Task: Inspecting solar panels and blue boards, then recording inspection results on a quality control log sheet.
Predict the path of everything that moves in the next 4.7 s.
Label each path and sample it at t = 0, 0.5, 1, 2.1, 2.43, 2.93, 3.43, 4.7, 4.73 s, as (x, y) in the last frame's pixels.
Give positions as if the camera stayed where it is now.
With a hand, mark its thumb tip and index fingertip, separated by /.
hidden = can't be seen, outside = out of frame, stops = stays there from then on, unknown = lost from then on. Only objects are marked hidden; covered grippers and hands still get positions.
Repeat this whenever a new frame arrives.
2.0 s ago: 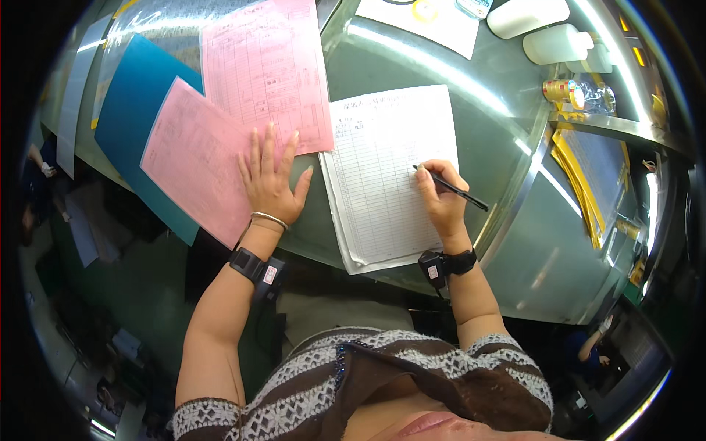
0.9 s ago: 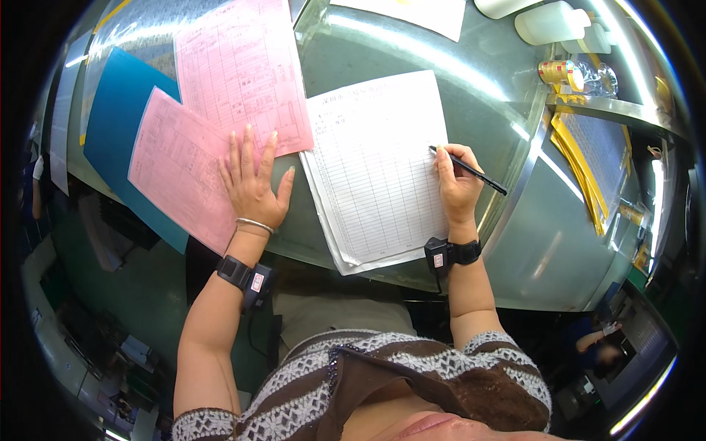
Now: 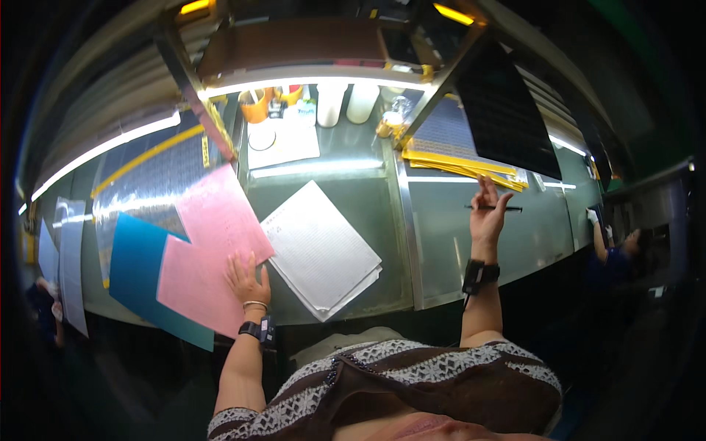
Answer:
black pen: (494, 208) (500, 172) (435, 200) (287, 206) (268, 213) (259, 208) (262, 202) (259, 196) (259, 196)
pink form in plastic sleeve: (202, 284) (202, 284) (202, 284) (203, 271) (198, 274) (206, 270) (208, 270) (213, 274) (213, 274)
left hand: (262, 269)/(251, 254) (266, 263)/(257, 248) (249, 283)/(232, 275) (226, 296)/(207, 300) (241, 285)/(216, 272) (248, 291)/(227, 273) (248, 294)/(228, 276) (250, 302)/(230, 284) (250, 302)/(230, 284)
right hand: (509, 192)/(483, 176) (513, 147)/(505, 158) (420, 193)/(416, 192) (274, 223)/(285, 219) (259, 226)/(266, 223) (255, 215)/(256, 210) (257, 211)/(258, 207) (252, 206)/(254, 204) (252, 206)/(254, 204)

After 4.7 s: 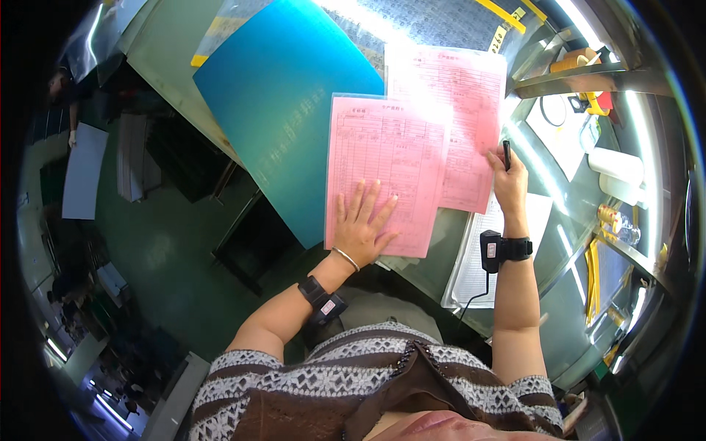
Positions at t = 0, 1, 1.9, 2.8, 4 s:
black pen: (506, 155) (527, 261) (505, 260) (504, 259) (525, 265)
left hand: (395, 234)/(394, 199) (457, 250)/(473, 224) (458, 248)/(474, 221) unknown
right hand: (491, 155)/(491, 152) (540, 250)/(512, 242) (491, 245)/(489, 244) (492, 245)/(488, 241) (513, 249)/(515, 247)

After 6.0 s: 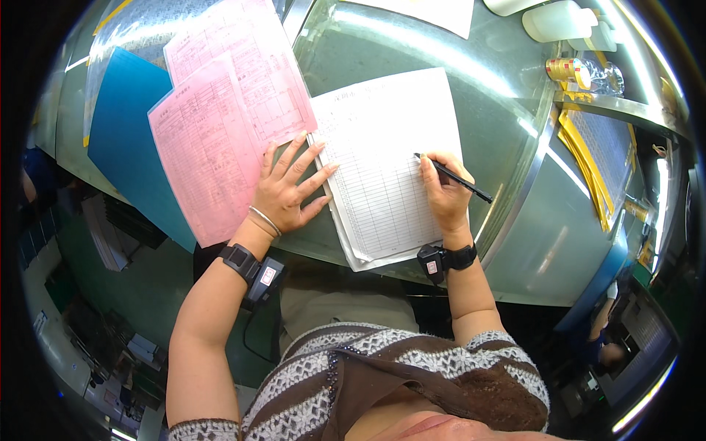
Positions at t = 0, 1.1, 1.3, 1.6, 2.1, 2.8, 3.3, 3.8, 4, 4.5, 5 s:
black pen: (453, 178) (457, 178) (455, 177) (483, 175) (480, 175) (481, 175) (478, 173) (484, 214) (459, 188) (305, 48) (340, 115)
pink form in plastic sleeve: (210, 149) (210, 149) (210, 149) (210, 149) (210, 149) (210, 149) (210, 149) (210, 149) (210, 149) (234, 143) (251, 144)
pink form in plastic sleeve: (256, 66) (256, 66) (256, 66) (256, 66) (256, 66) (256, 66) (256, 66) (256, 66) (256, 66) (247, 54) (287, 118)
left hand: (325, 197)/(332, 168) (326, 197)/(332, 168) (325, 197)/(331, 167) (332, 196)/(340, 165) (337, 195)/(345, 162) (327, 197)/(333, 165) (326, 197)/(332, 165) (327, 189)/(334, 159) (325, 180)/(330, 151) (224, 189)/(193, 201) (223, 191)/(225, 186)
right hand: (423, 162)/(426, 157) (427, 162)/(430, 157) (426, 161)/(429, 157) (459, 156)/(459, 148) (461, 156)/(456, 150) (450, 155)/(450, 155) (451, 153)/(450, 154) (466, 189)/(459, 180) (451, 180)/(445, 163) (291, 74)/(323, 49) (328, 140)/(322, 121)

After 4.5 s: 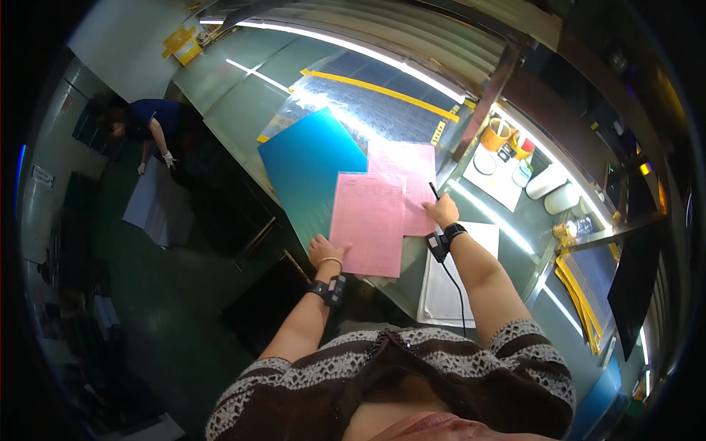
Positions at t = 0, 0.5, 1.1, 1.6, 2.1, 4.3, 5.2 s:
black pen: (435, 193) (444, 234) (464, 270) (468, 296) (483, 298) (478, 290) (484, 279)
pink form in plastic sleeve: (367, 224) (376, 231) (422, 243) (438, 268) (459, 282) (471, 267) (473, 271)
pink form in plastic sleeve: (411, 180) (425, 221) (439, 278) (444, 301) (465, 230) (459, 221) (459, 221)
left hand: (348, 245)/(322, 239) (348, 246)/(346, 245) (391, 255)/(394, 247) (420, 254)/(421, 259) (439, 275)/(446, 256) (439, 292)/(448, 286) (442, 271)/(450, 261)
right hand: (424, 203)/(442, 198) (434, 244)/(432, 234) (457, 269)/(450, 272) (455, 297)/(455, 294) (483, 302)/(485, 306) (476, 276)/(472, 268) (463, 263)/(463, 264)

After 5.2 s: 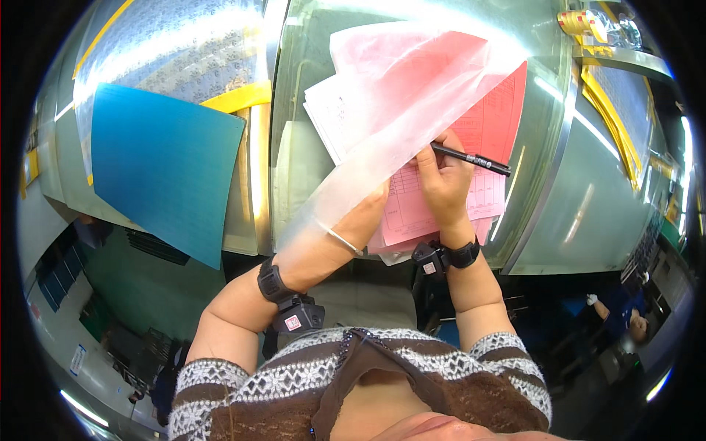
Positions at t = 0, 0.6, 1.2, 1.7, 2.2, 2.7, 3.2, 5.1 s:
right hand: (413, 142)/(415, 140) (409, 142)/(413, 136) (410, 143)/(413, 137) (411, 144)/(414, 138) (411, 143)/(414, 136) (411, 144)/(414, 137) (412, 145)/(414, 138) (426, 139)/(429, 133)

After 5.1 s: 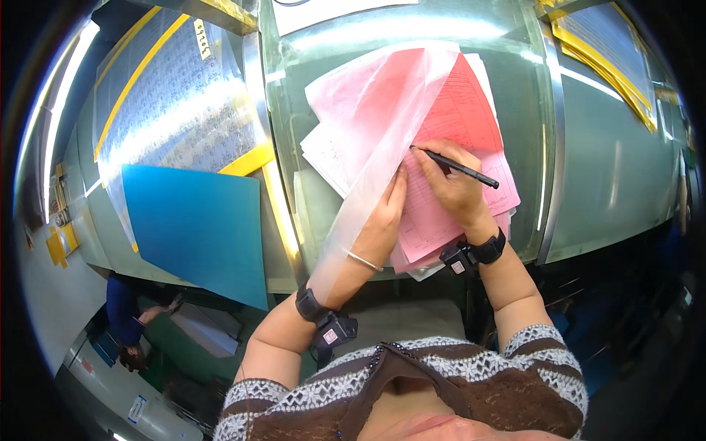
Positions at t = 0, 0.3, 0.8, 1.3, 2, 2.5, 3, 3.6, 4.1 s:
black pen: (456, 166) (458, 165) (461, 163) (460, 163) (565, 177) (507, 191) (508, 155) (513, 198) (521, 172)
pink form in plastic sleeve: (425, 149) (425, 149) (425, 149) (425, 150) (418, 159) (411, 154) (243, 196) stops
pink form in plastic sleeve: (339, 114) (339, 114) (339, 114) (339, 114) (339, 114) (476, 157) (428, 164) (429, 165) (416, 175)
left hand: (391, 200)/(401, 168) (391, 201)/(401, 168) (392, 201)/(403, 168) (391, 202)/(402, 169) (377, 285)/(391, 272) (366, 200)/(359, 203) (212, 240)/(212, 243) (441, 220)/(439, 177) (432, 193)/(428, 171)
right hand: (419, 154)/(421, 148) (420, 155)/(423, 150) (422, 153)/(424, 149) (421, 156)/(422, 151) (552, 147)/(540, 134) (491, 165)/(498, 151) (487, 136)/(500, 127) (499, 166)/(501, 155) (497, 155)/(497, 137)

